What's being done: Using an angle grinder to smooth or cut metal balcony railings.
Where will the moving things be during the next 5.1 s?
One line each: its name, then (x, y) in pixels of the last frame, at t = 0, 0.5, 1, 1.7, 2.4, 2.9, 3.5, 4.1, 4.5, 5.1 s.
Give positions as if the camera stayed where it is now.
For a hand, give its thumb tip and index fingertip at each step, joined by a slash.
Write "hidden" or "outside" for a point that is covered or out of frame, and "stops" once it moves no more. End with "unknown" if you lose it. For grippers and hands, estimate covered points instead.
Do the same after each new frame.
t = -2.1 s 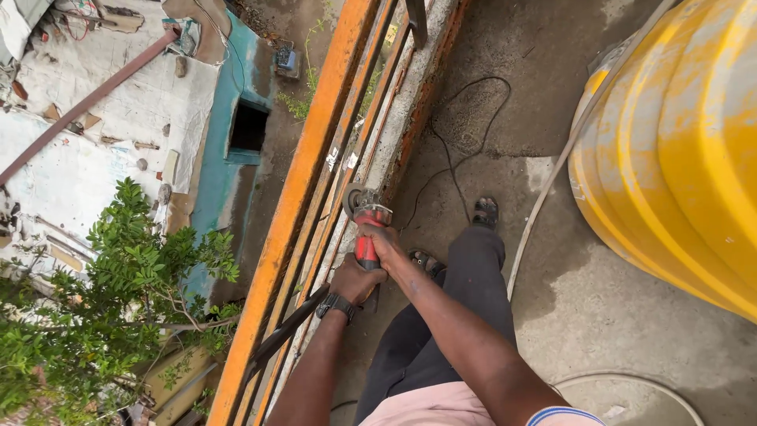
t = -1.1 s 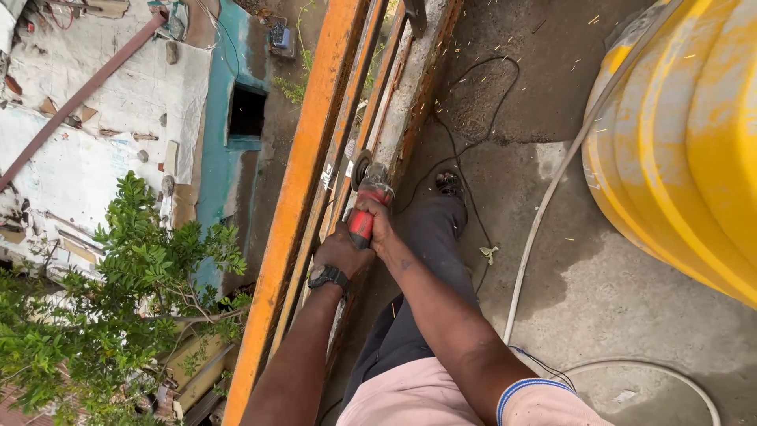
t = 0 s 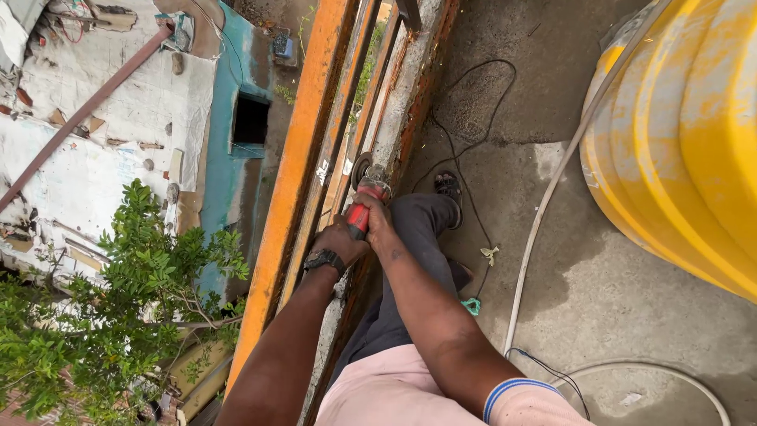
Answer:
left hand: (366, 243)/(340, 225) (364, 244)/(341, 225) (359, 249)/(337, 223) (360, 252)/(337, 230) (368, 243)/(338, 221) (365, 246)/(339, 221) (369, 249)/(343, 227) (370, 253)/(343, 230) (372, 256)/(344, 233) (376, 259)/(348, 240)
right hand: (355, 196)/(357, 193) (355, 197)/(357, 194) (355, 200)/(356, 200) (354, 202)/(354, 199) (358, 198)/(357, 197) (358, 195)/(357, 195) (357, 196)/(357, 196) (357, 201)/(357, 197) (357, 201)/(357, 200) (359, 211)/(361, 207)

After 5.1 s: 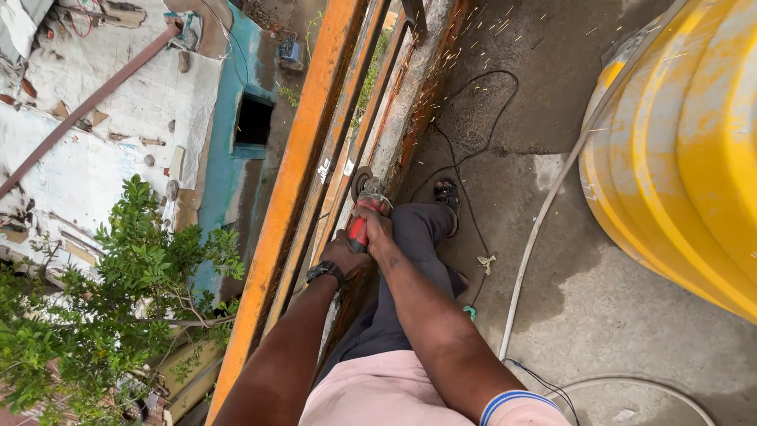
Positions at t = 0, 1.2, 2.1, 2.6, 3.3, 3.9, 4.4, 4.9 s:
left hand: (372, 259)/(344, 239) (375, 263)/(348, 245) (385, 263)/(354, 251) (387, 260)/(355, 249) (383, 257)/(351, 241) stops

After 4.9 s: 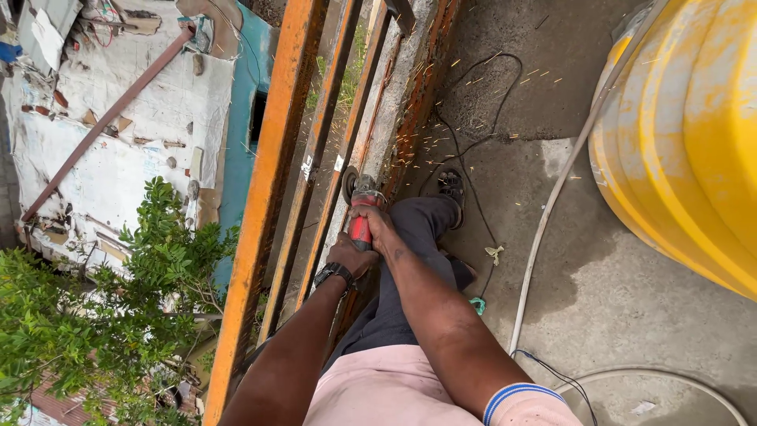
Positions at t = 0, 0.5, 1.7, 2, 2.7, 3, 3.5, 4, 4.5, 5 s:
red angle grinder: (361, 214) (363, 215) (386, 211) (414, 155) outside outside outside (276, 63) (279, 89) (284, 88)
left hand: (377, 257)/(344, 242) (381, 258)/(349, 244) (396, 268)/(369, 243) (415, 268)/(372, 201) outside outside outside (250, 40)/(307, 26) (248, 67)/(323, 64) (242, 71)/(300, 62)
right hand: (355, 211)/(354, 209) (354, 213)/(354, 208) (378, 209)/(380, 205) (411, 161)/(413, 143) outside outside (22, 6)/(66, 25) (274, 63)/(291, 75) (276, 88)/(293, 113) (289, 86)/(302, 99)

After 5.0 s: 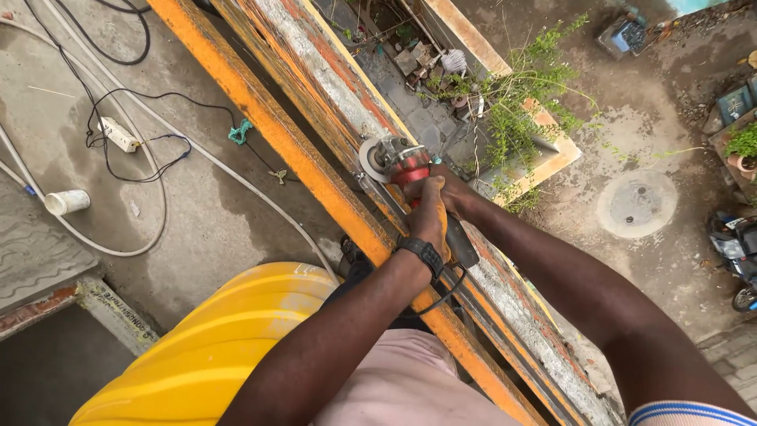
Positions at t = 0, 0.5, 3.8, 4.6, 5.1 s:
red angle grinder: (418, 189) (411, 194) hidden (366, 379) (382, 349)
black grinder side handle: hidden hidden outside (229, 421) (244, 395)
left hand: (442, 179)/(435, 204) (427, 185)/(422, 209) outside outside/(208, 384) (215, 418)/(223, 359)

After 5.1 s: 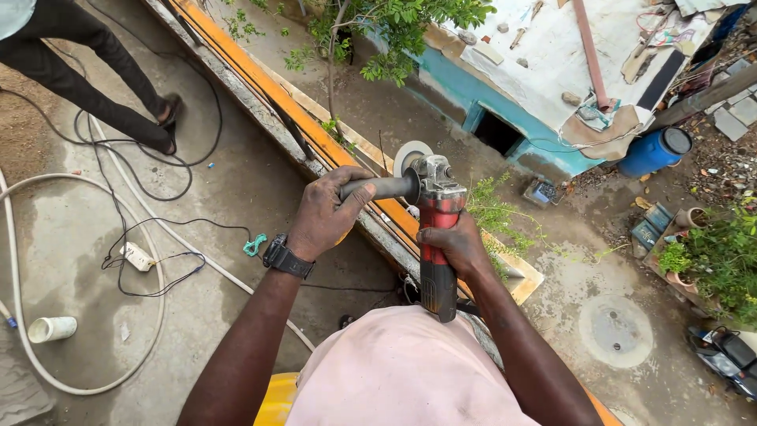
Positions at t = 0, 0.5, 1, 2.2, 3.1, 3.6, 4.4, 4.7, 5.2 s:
red angle grinder: (439, 228) (440, 223) (440, 224) (445, 224) (442, 219) (433, 218) (424, 193) (443, 195) (482, 213)
black grinder side handle: (382, 188) (386, 185) (392, 184) (407, 182) (383, 198) (373, 221) (370, 189) (423, 131) (510, 140)
left hand: (373, 188)/(368, 177) (376, 198)/(378, 177) (383, 181)/(369, 147) (403, 199)/(391, 171) (368, 190)/(358, 177) (372, 231)/(358, 215) (365, 191)/(358, 186) (422, 205)/(400, 175) (451, 286)/(439, 247)
right hand: (421, 237)/(426, 223) (422, 234)/(427, 219) (422, 235)/(430, 218) (427, 234)/(438, 213) (426, 235)/(440, 210) (423, 242)/(435, 214) (415, 220)/(431, 196) (437, 197)/(435, 187) (480, 206)/(469, 201)

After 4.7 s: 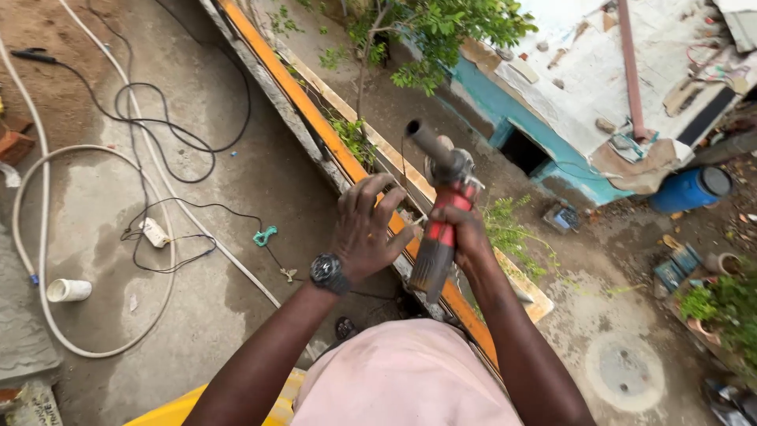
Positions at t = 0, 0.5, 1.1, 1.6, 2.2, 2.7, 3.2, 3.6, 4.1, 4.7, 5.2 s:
red angle grinder: (446, 213) (481, 237) (541, 213) (483, 223) (424, 240) (426, 241) (419, 241) stops
black grinder side handle: (433, 147) (520, 166) (470, 175) (452, 196) (400, 220) (403, 222) (396, 221) (399, 214) (400, 216) (399, 216) (391, 222)
left hand: (417, 223)/(396, 192) (439, 307)/(434, 265) (454, 207)/(440, 151) (444, 199)/(441, 194) (408, 220)/(389, 217) (411, 221)/(393, 221) (403, 223)/(389, 220) (407, 214)/(392, 209) (407, 216)/(391, 214) (406, 218)/(389, 217) (399, 222)/(379, 223)
right hand: (439, 215)/(439, 204) (481, 230)/(471, 222) (522, 222)/(524, 198) (479, 239)/(479, 226) (422, 247)/(419, 240) (423, 250)/(424, 240) (416, 253)/(423, 240) (418, 245)/(422, 235) stops

